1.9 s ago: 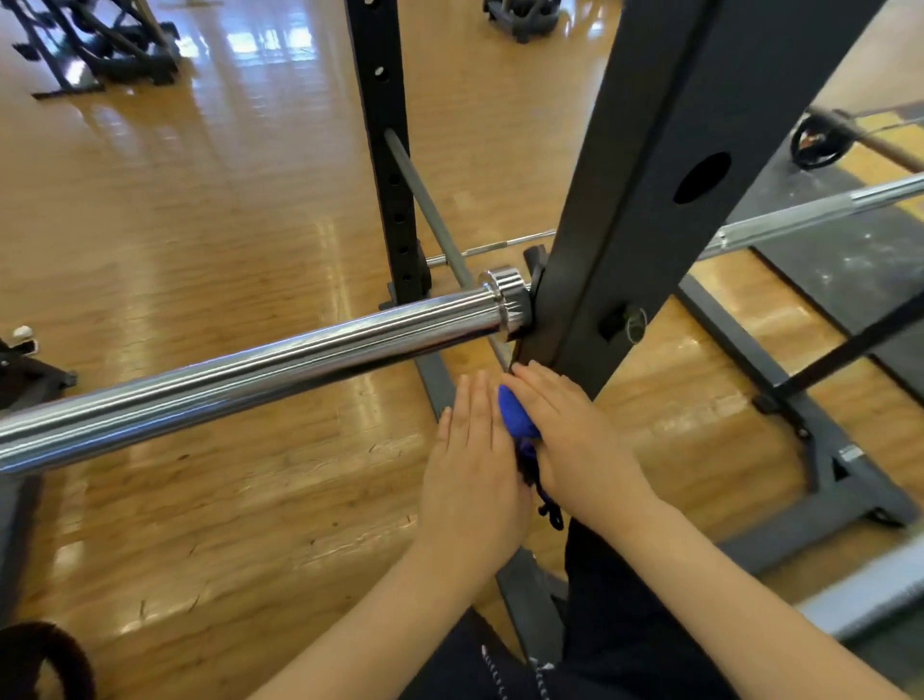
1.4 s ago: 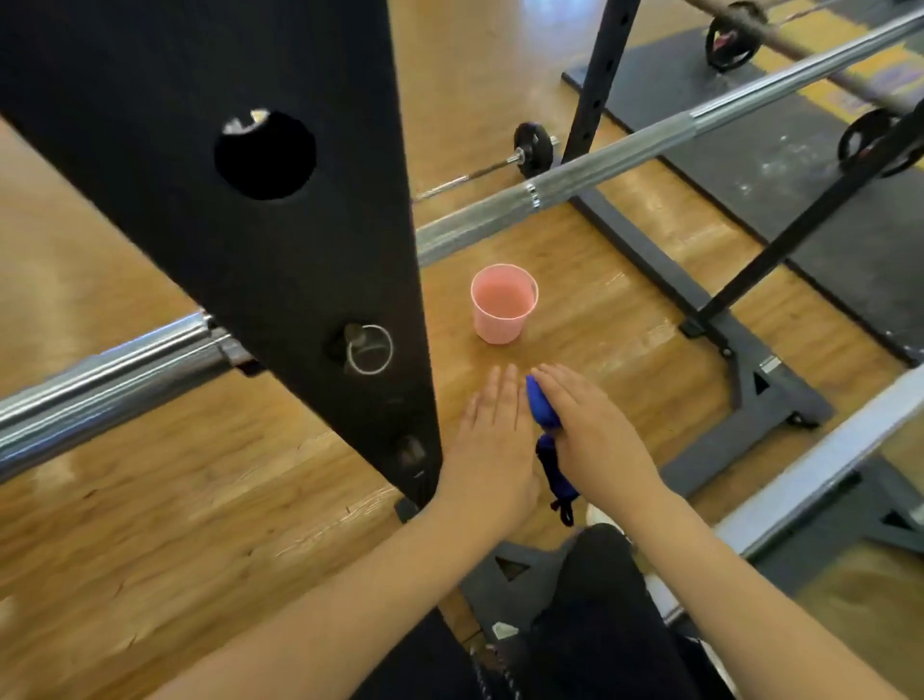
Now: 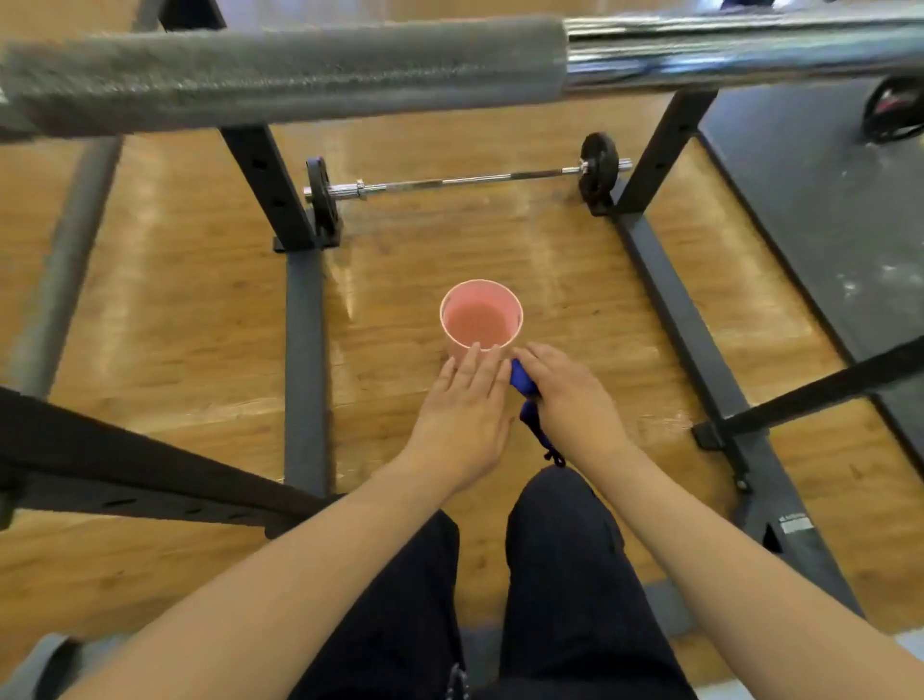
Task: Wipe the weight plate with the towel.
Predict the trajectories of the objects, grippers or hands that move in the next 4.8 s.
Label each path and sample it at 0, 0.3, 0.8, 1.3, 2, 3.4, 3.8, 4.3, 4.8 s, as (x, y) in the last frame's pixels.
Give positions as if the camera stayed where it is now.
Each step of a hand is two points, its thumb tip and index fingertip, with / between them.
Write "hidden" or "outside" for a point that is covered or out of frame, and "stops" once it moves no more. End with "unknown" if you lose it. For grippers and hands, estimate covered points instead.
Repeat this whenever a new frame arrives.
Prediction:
blue towel: (527, 390) (523, 377) (523, 352) (563, 317) (555, 241) (517, 124) (468, 138) (454, 172) (446, 178)
left hand: (515, 401)/(509, 343) (518, 389)/(516, 348) (517, 357)/(511, 329) (558, 317)/(550, 291) (550, 240)/(541, 218) (518, 113)/(504, 97) (466, 132)/(452, 115) (447, 178)/(435, 159) (438, 193)/(428, 167)
right hand: (535, 402)/(516, 353) (529, 375)/(517, 341) (526, 345)/(516, 330) (569, 310)/(557, 293) (562, 242)/(554, 219) (522, 134)/(512, 118) (479, 138)/(465, 130) (458, 171)/(443, 162) (452, 186)/(446, 177)

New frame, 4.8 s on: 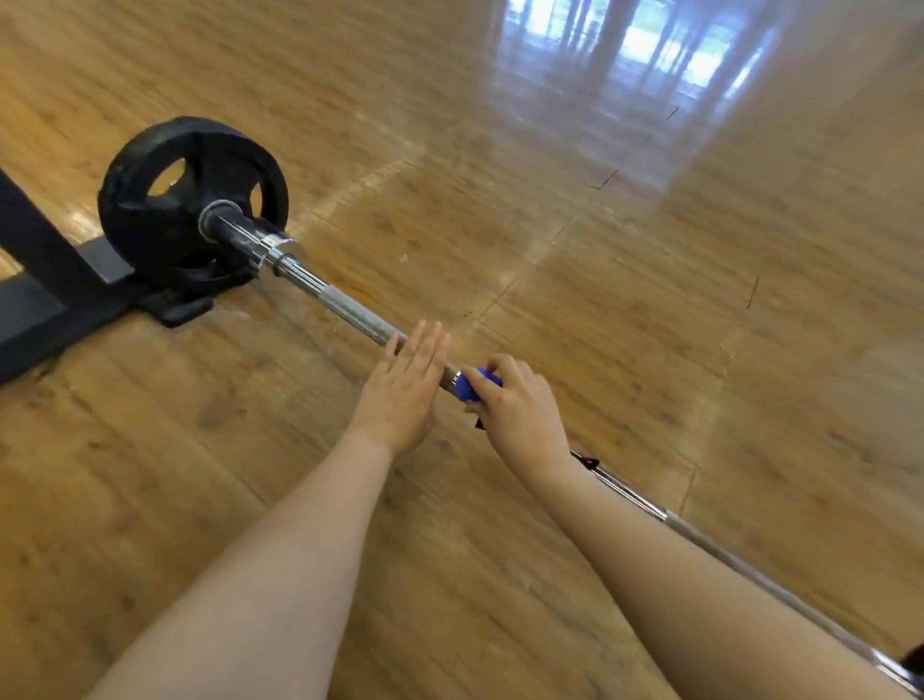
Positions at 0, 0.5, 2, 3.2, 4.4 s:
blue towel: (475, 385) (459, 387) (478, 394) (496, 413) (465, 398)
left hand: (427, 402)/(441, 327) (445, 358)/(458, 327) (435, 345)/(461, 320) (441, 348)/(468, 326) (443, 350)/(479, 317)
right hand: (475, 417)/(474, 384) (467, 413)/(462, 377) (487, 418)/(479, 387) (497, 449)/(507, 404) (467, 423)/(474, 387)

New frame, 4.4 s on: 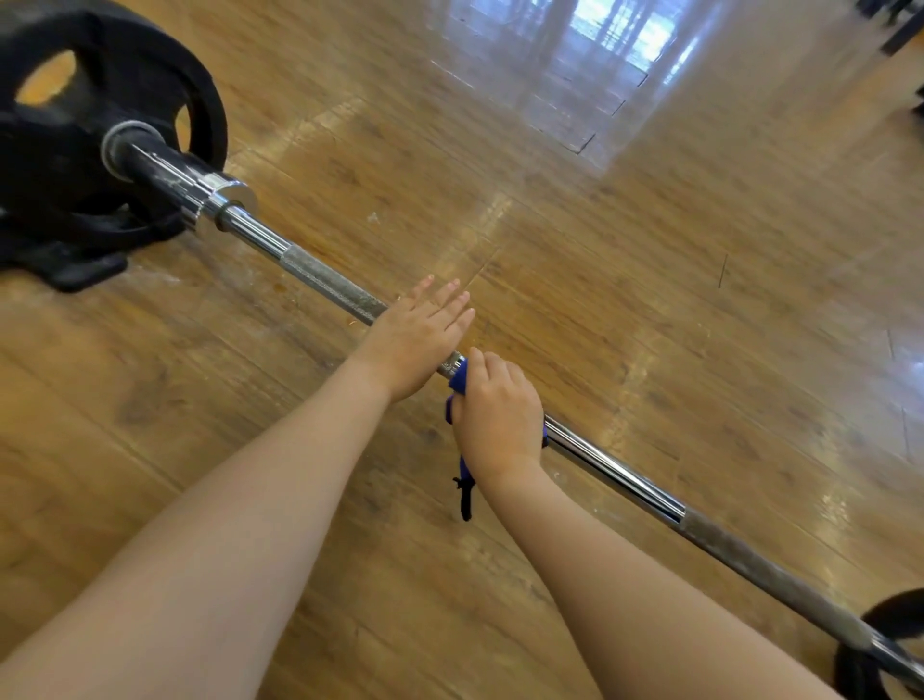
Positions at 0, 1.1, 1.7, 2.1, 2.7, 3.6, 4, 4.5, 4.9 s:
blue towel: (461, 384) (461, 398) (454, 390) (487, 414) (495, 421) (479, 408) (445, 394) (461, 408) (500, 430)
left hand: (438, 329)/(480, 291) (435, 331)/(479, 290) (432, 322)/(478, 287) (422, 331)/(475, 295) (435, 333)/(482, 288) (437, 331)/(477, 291) (436, 339)/(477, 294) (469, 342)/(500, 305) (447, 355)/(495, 310)
right hand: (463, 413)/(472, 371) (480, 407)/(478, 372) (466, 409)/(464, 367) (498, 439)/(496, 387) (513, 426)/(513, 391) (500, 415)/(491, 378) (457, 403)/(461, 358) (483, 407)/(486, 371) (518, 424)/(514, 392)

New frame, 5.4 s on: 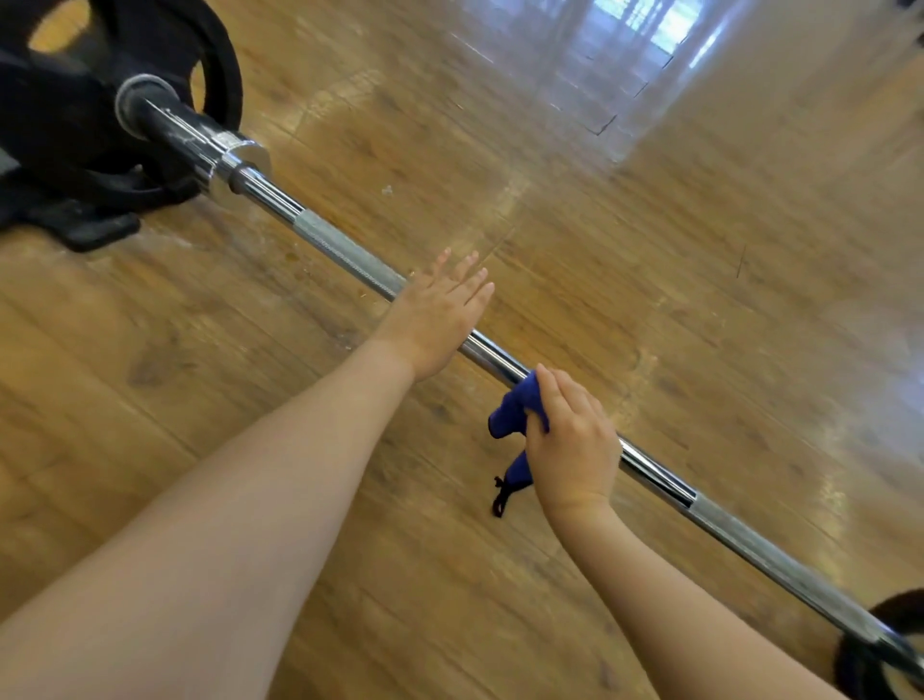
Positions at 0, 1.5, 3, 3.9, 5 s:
blue towel: (521, 410) (470, 375) (497, 393) (471, 374) (461, 375)
left hand: (452, 311)/(496, 267) (458, 314)/(481, 290) (439, 310)/(485, 281) (448, 312)/(486, 262) (452, 318)/(491, 266)
right hand: (544, 403)/(541, 373) (488, 383)/(488, 338) (513, 401)/(516, 359) (492, 401)/(493, 339) (491, 375)/(494, 332)

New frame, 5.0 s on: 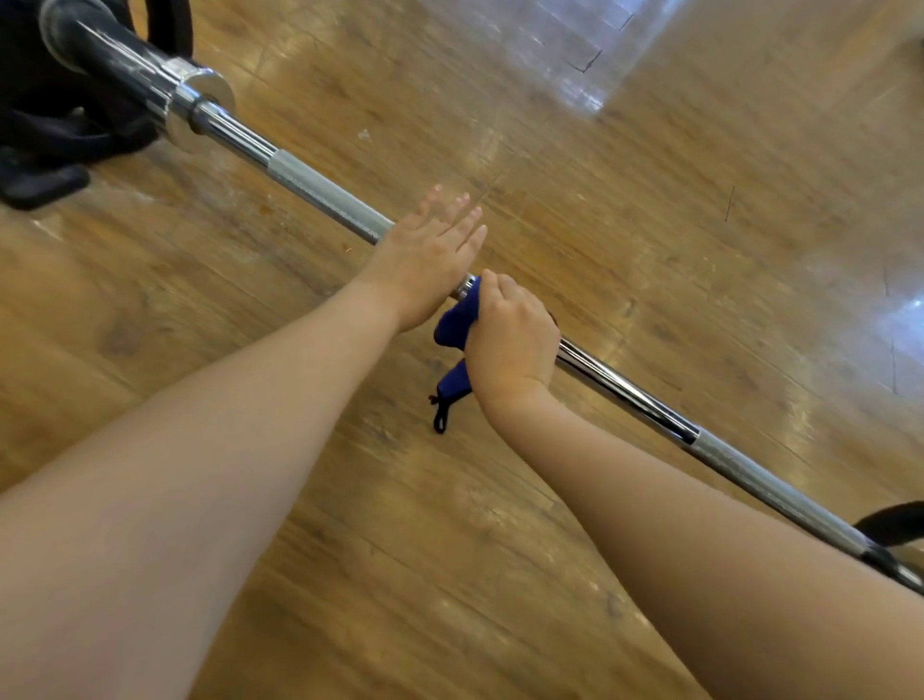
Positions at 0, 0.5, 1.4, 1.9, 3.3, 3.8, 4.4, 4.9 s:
blue towel: (459, 326) (498, 347) (453, 322) (514, 352) (523, 357) (551, 372) (561, 373) (547, 349)
left hand: (447, 267)/(486, 208) (438, 252)/(474, 217) (453, 251)/(484, 206) (447, 249)/(488, 221) (444, 259)/(477, 220) (470, 265)/(522, 233) (466, 268)/(513, 240) (475, 270)/(510, 235)
right hand: (490, 324)/(492, 280) (512, 367)/(517, 323) (473, 324)/(469, 281) (520, 357)/(527, 318) (531, 369)/(538, 327) (579, 368)/(580, 334) (571, 399)/(575, 345) (573, 370)/(559, 324)

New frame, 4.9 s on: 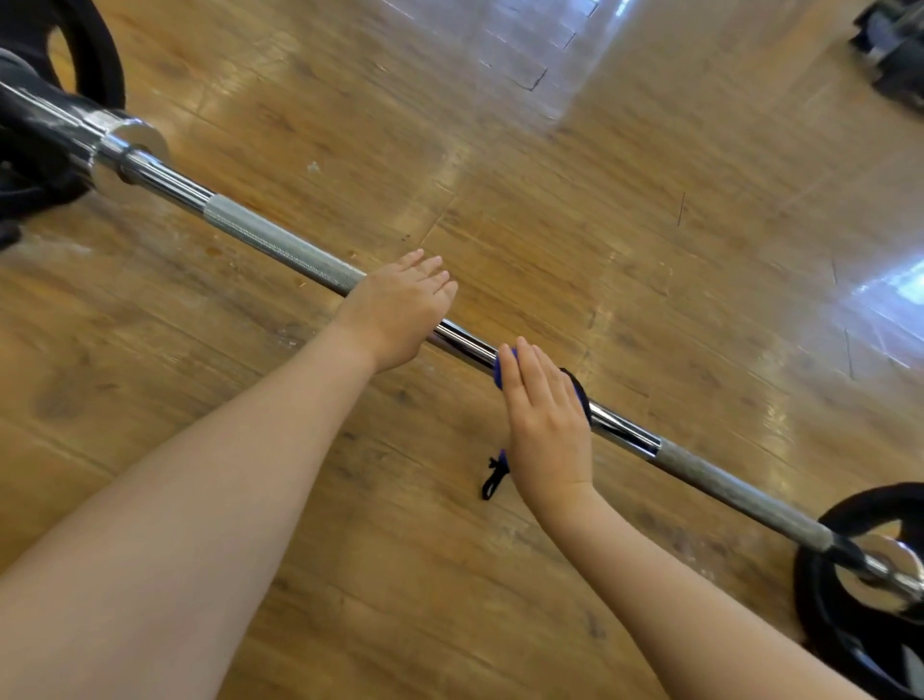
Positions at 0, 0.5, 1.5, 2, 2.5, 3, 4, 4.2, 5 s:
blue towel: (505, 374) (478, 369) (528, 406) (519, 367) (527, 387) (529, 383) (568, 390) (553, 379) (533, 372)
left hand: (427, 301)/(460, 262) (423, 301)/(462, 264) (419, 306)/(461, 274) (423, 302)/(459, 274) (426, 299)/(464, 264) (427, 301)/(467, 266) (426, 298)/(465, 274) (427, 298)/(472, 274) (436, 309)/(478, 258)
right hand: (533, 393)/(515, 348) (488, 379)/(493, 337) (550, 425)/(543, 364) (533, 371)/(522, 339) (553, 403)/(539, 363) (551, 411)/(542, 362) (587, 431)/(584, 372) (563, 425)/(563, 366) (547, 423)/(549, 361)

